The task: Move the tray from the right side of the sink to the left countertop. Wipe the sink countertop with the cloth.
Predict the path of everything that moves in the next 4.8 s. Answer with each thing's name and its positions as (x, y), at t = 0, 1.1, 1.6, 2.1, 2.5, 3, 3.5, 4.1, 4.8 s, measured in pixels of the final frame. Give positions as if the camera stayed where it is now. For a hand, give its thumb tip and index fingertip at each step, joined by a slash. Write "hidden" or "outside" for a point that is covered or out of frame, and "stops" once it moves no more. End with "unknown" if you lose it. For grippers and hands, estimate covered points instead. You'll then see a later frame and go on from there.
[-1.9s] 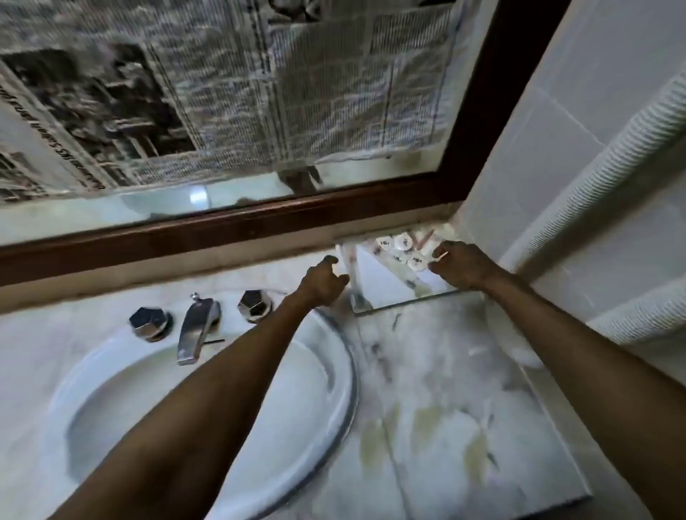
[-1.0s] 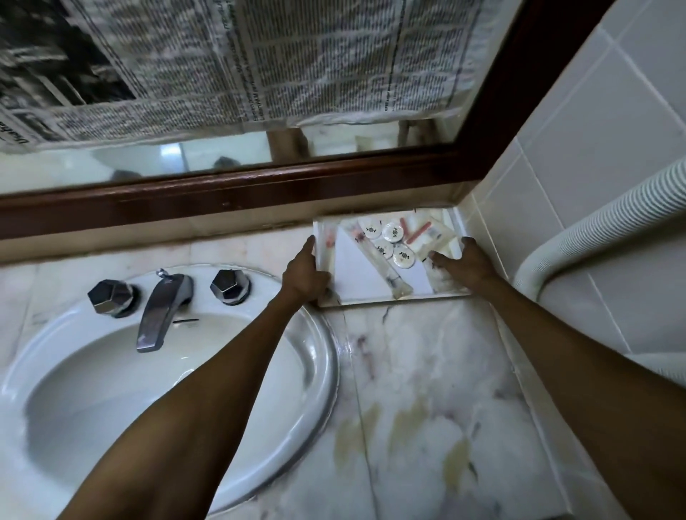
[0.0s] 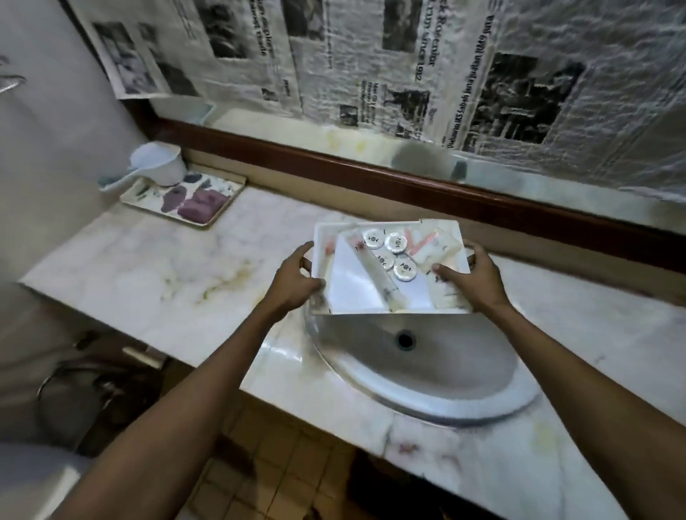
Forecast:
white toiletries tray: (391, 267) (164, 301) (158, 296) (164, 277) (171, 270) (115, 253) stops
pink cloth: (203, 205) (203, 205) (203, 205) (203, 205) (203, 205) (203, 205) (209, 205) (212, 184) (268, 219)
left hand: (322, 284)/(314, 245) (63, 327)/(41, 301) (50, 310)/(33, 289) (40, 280)/(24, 273) (40, 272)/(32, 271) (111, 211)/(115, 206) (202, 193)/(191, 185) (213, 172)/(213, 155) (267, 220)/(278, 210)
right hand: (435, 269)/(459, 246) (150, 256)/(171, 237) (121, 267)/(139, 226) (131, 248)/(132, 211) (141, 232)/(140, 207) (184, 208)/(193, 199) (243, 211)/(265, 207) (258, 215)/(276, 210) (316, 248)/(340, 252)

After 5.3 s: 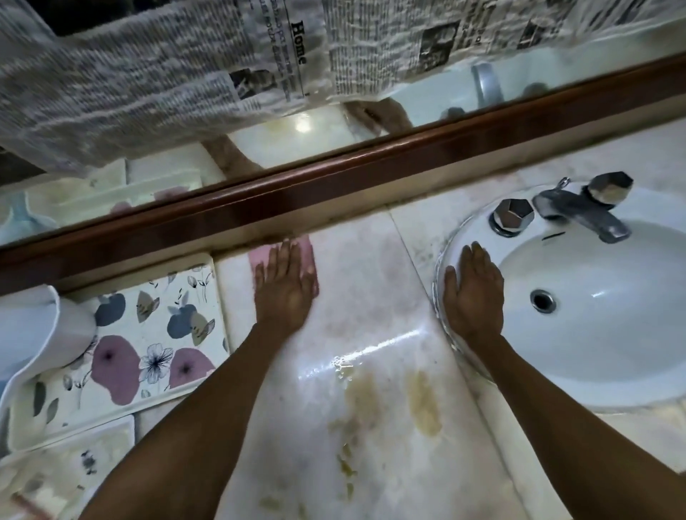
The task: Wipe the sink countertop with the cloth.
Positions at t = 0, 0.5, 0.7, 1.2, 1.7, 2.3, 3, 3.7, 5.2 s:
pink cloth: (283, 268) (299, 270) (336, 251) (283, 284) (397, 321) (416, 373) (438, 388) (354, 401) (347, 422)
left hand: (306, 270)/(293, 245) (316, 281)/(329, 256) (357, 259)/(361, 232) (303, 287)/(311, 260) (417, 337)/(432, 314) (445, 394)/(451, 357) (479, 414)/(472, 372) (387, 411)/(388, 375) (381, 450)/(376, 407)
right hand: (454, 270)/(471, 249) (454, 270)/(472, 248) (454, 270)/(472, 249) (454, 271)/(474, 251) (463, 290)/(472, 262) (475, 326)/(474, 297) (479, 324)/(473, 300) (435, 341)/(428, 309) (402, 384)/(401, 353)

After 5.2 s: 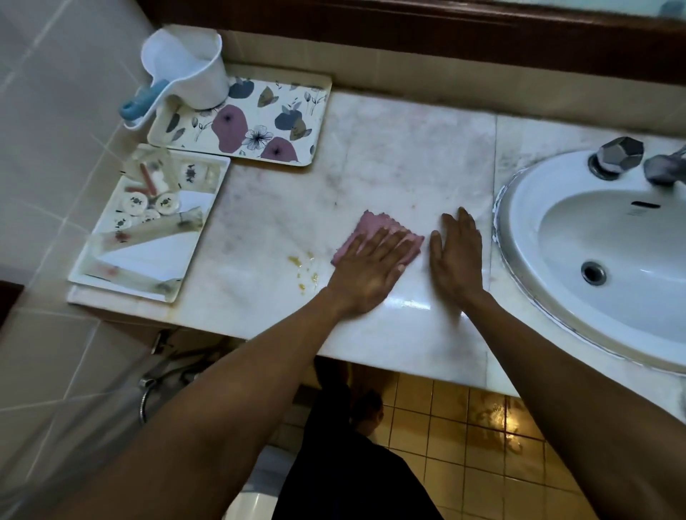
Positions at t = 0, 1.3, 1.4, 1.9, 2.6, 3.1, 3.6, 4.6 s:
pink cloth: (377, 243) (254, 241) (276, 234) (231, 246) (278, 258) (375, 304) (438, 249) (557, 359)
left hand: (397, 265)/(408, 237) (279, 248)/(279, 221) (301, 237)/(296, 212) (256, 252)/(257, 224) (297, 279)/(310, 252) (381, 340)/(407, 317) (463, 266)/(463, 239) (594, 380)/(586, 337)
right hand: (438, 234)/(448, 217) (362, 238)/(369, 214) (361, 238)/(368, 214) (361, 239)/(369, 214) (391, 239)/(393, 218) (535, 285)/(553, 287) (558, 294)/(562, 282) outside

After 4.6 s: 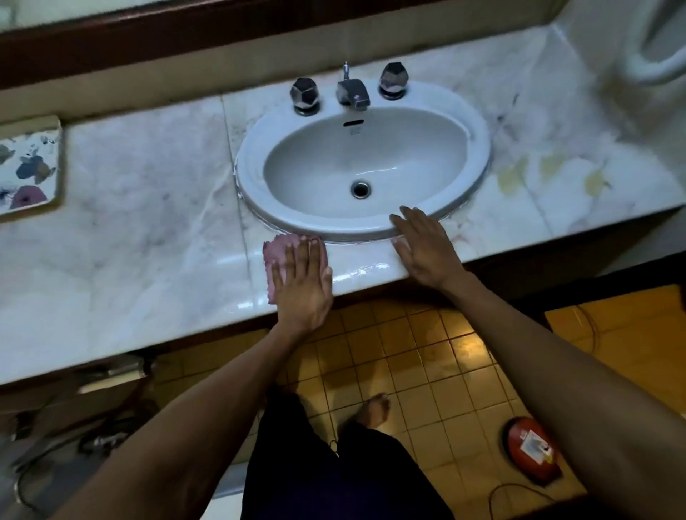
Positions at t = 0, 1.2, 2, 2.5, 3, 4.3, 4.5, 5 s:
pink cloth: (295, 267) (514, 143) (513, 205) (541, 146) (522, 152) (557, 146) (633, 165) (633, 158)
left hand: (324, 269)/(313, 241) (531, 146)/(528, 128) (532, 220)/(525, 189) (565, 144)/(554, 134) (543, 158)/(532, 135) (586, 152)/(575, 129) (661, 180)/(659, 155) (660, 172)/(654, 151)
right hand: (397, 240)/(396, 218) (622, 198)/(636, 191) (639, 174)/(650, 159) (636, 177)/(644, 163) (640, 181)/(648, 162) (680, 209)/(669, 197) (685, 208)/(674, 201) outside/(675, 198)

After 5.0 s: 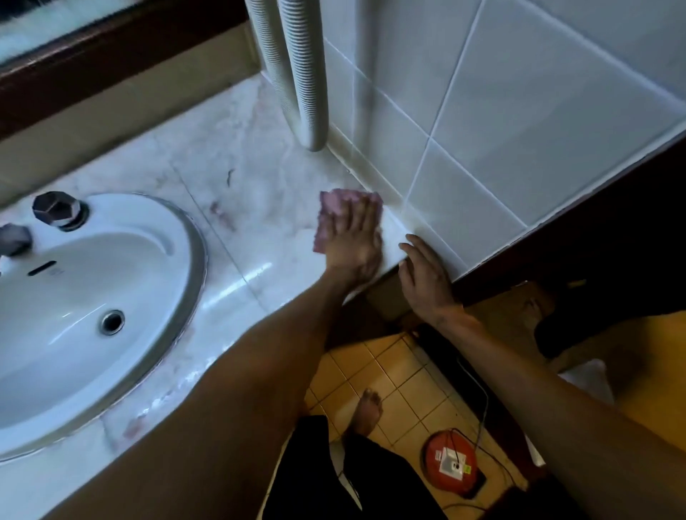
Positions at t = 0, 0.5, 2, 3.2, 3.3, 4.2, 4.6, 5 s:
pink cloth: (348, 220) (243, 213) (179, 117) (192, 161) (194, 163) (214, 285) (166, 377) (6, 505)
left hand: (373, 231)/(369, 203) (267, 218)/(263, 191) (201, 123)/(207, 101) (220, 171)/(212, 145) (223, 175)/(218, 149) (246, 292)/(237, 260) (198, 380)/(185, 344) (52, 499)/(28, 464)
right hand: (405, 261)/(402, 250) (339, 226)/(335, 221) (251, 137)/(257, 117) (252, 145)/(259, 127) (258, 152)/(262, 136) (296, 253)/(299, 224) (219, 292)/(217, 261) (93, 380)/(110, 374)

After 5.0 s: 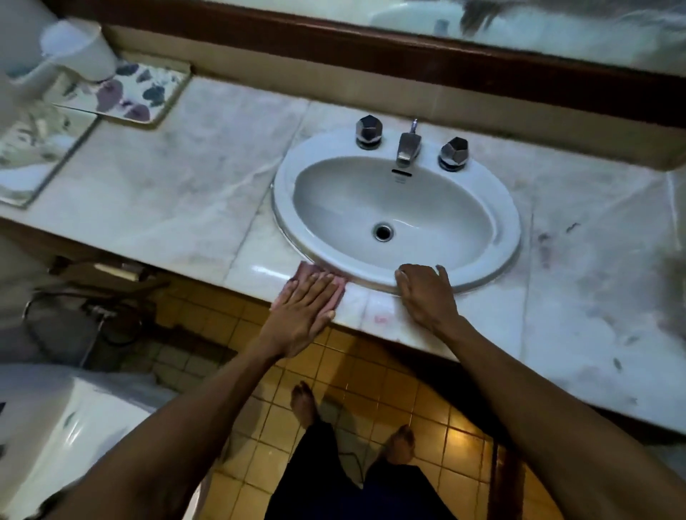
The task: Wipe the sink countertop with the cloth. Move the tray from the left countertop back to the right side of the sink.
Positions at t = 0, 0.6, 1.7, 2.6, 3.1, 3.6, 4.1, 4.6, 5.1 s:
white toiletries tray: (32, 150) (32, 150) (32, 150) (32, 150) (32, 150) (49, 160) (54, 177) (92, 185) (188, 178)
pink cloth: (311, 288) (257, 260) (183, 186) (194, 147) (180, 136) stops
left hand: (329, 311)/(333, 279) (257, 273)/(261, 246) (191, 176)/(182, 165) (199, 146)/(203, 128) (72, 148)/(79, 146) (5, 186)/outside outside (16, 208)/(4, 179) (105, 187)/(101, 146)
right hand: (404, 273)/(401, 276) (292, 227)/(302, 229) (224, 162)/(233, 151) (229, 142)/(235, 127) (142, 115)/(152, 117) (63, 137)/(79, 137) (48, 139)/(76, 124) (83, 159)/(117, 133) (184, 164)/(226, 143)

